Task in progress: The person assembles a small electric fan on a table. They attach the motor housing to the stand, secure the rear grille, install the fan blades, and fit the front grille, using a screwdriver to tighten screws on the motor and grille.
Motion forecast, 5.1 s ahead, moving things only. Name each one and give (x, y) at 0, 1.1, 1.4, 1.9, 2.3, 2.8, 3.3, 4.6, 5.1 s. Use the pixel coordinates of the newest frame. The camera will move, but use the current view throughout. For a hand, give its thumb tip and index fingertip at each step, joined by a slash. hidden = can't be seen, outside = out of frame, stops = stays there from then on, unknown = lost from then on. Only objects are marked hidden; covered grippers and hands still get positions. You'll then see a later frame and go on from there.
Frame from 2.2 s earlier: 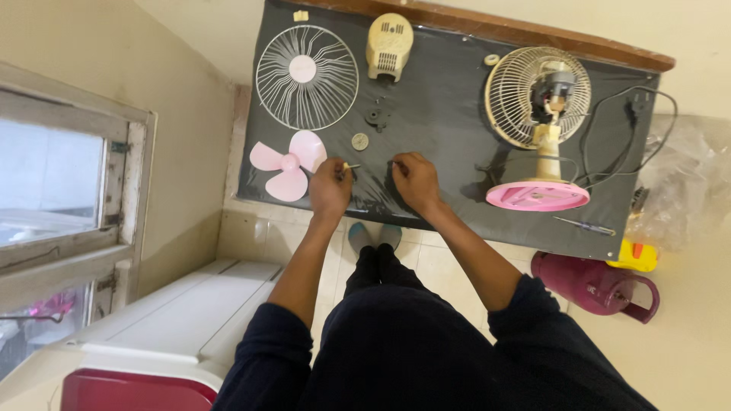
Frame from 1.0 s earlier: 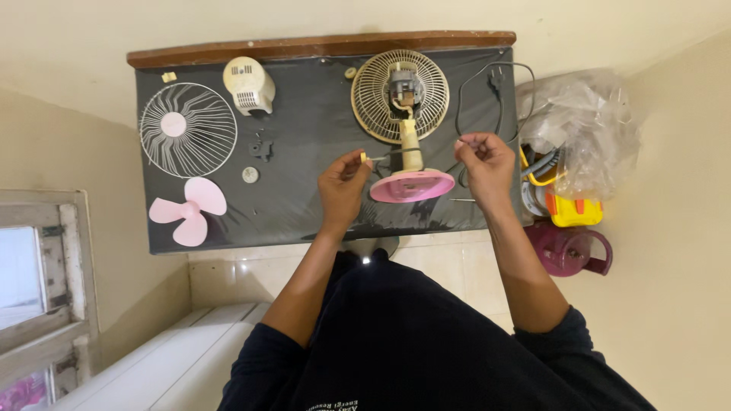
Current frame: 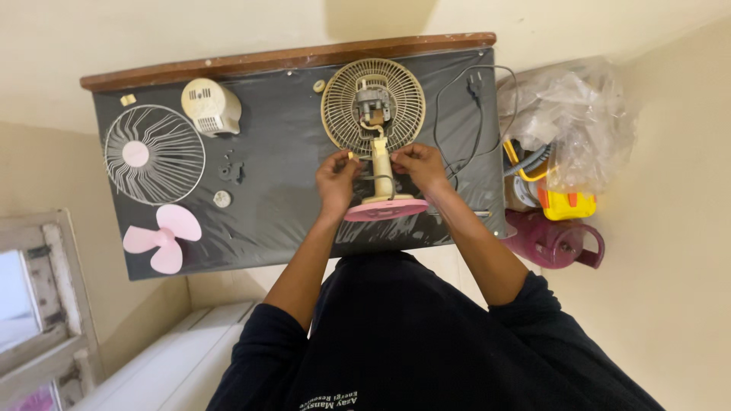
bolt with cream knob: (352, 156) (358, 156) (358, 158) (360, 156) (368, 155) stops
left hand: (354, 159)/(352, 151) (360, 159)/(358, 155) (360, 159)/(357, 156) (362, 157)/(359, 153) (366, 156)/(369, 151) (360, 147)/(366, 159) (367, 151)/(370, 160) (364, 149)/(366, 146) (370, 162)/(371, 151)

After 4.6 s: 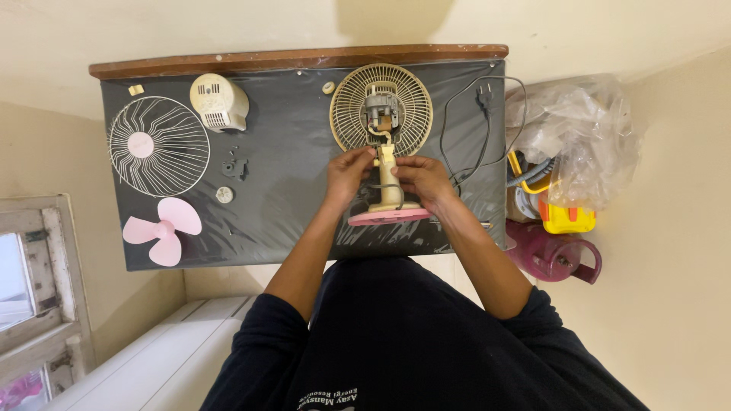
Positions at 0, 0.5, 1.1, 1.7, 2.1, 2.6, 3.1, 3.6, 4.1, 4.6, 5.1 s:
left hand: (370, 153)/(373, 150) (376, 166)/(378, 155) (376, 168)/(377, 155) (375, 166)/(377, 153) (366, 153)/(369, 153) (374, 168)/(376, 156) (374, 159)/(375, 164) (374, 162)/(378, 162) (377, 167)/(376, 156) (376, 170)/(378, 159) (379, 162)/(380, 154)

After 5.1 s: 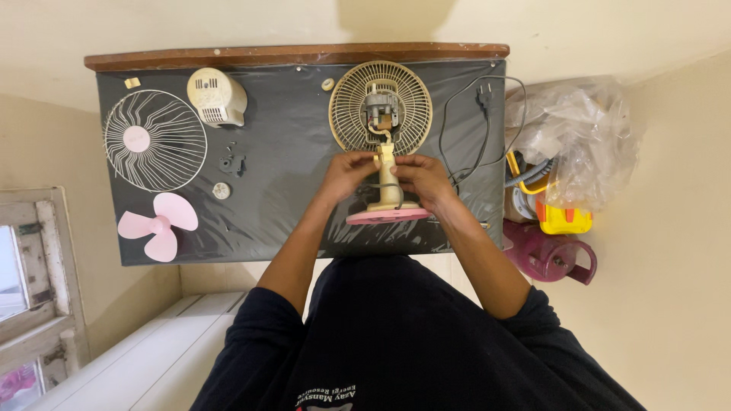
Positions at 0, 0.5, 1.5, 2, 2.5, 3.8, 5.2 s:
left hand: (380, 161)/(381, 153) (377, 151)/(375, 163) (359, 171)/(354, 163) (362, 158)/(344, 141) (359, 142)/(339, 128) (214, 224)/(201, 206) (187, 204)/(189, 198)
right hand: (394, 168)/(393, 163) (394, 169)/(394, 162) (411, 169)/(412, 161) (414, 155)/(423, 140) (414, 141)/(431, 122) (278, 204)/(287, 177) (191, 241)/(191, 235)

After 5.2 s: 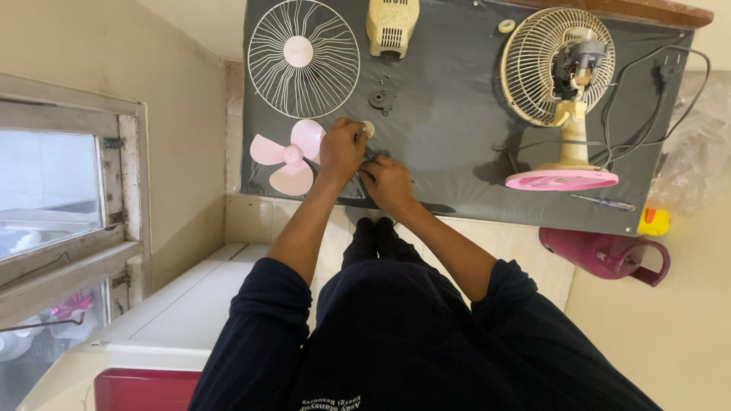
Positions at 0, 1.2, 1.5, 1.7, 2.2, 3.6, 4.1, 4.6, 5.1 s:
round cream plastic gear: (367, 129) (449, 135) (510, 124) (544, 121) (595, 95) (615, 72) stops
small metal screw: hidden (512, 141) (607, 136) (657, 131) (683, 126) (644, 87) stops
left hand: (365, 132)/(365, 126) (472, 148)/(469, 125) (546, 134)/(544, 115) (594, 127)/(587, 112) (662, 97)/(656, 88) (680, 63)/(678, 62) stops
right hand: (362, 174)/(362, 168) (516, 144)/(515, 137) (612, 146)/(613, 136) (663, 138)/(664, 129) (683, 134)/(681, 129) (642, 91)/(637, 88) stops

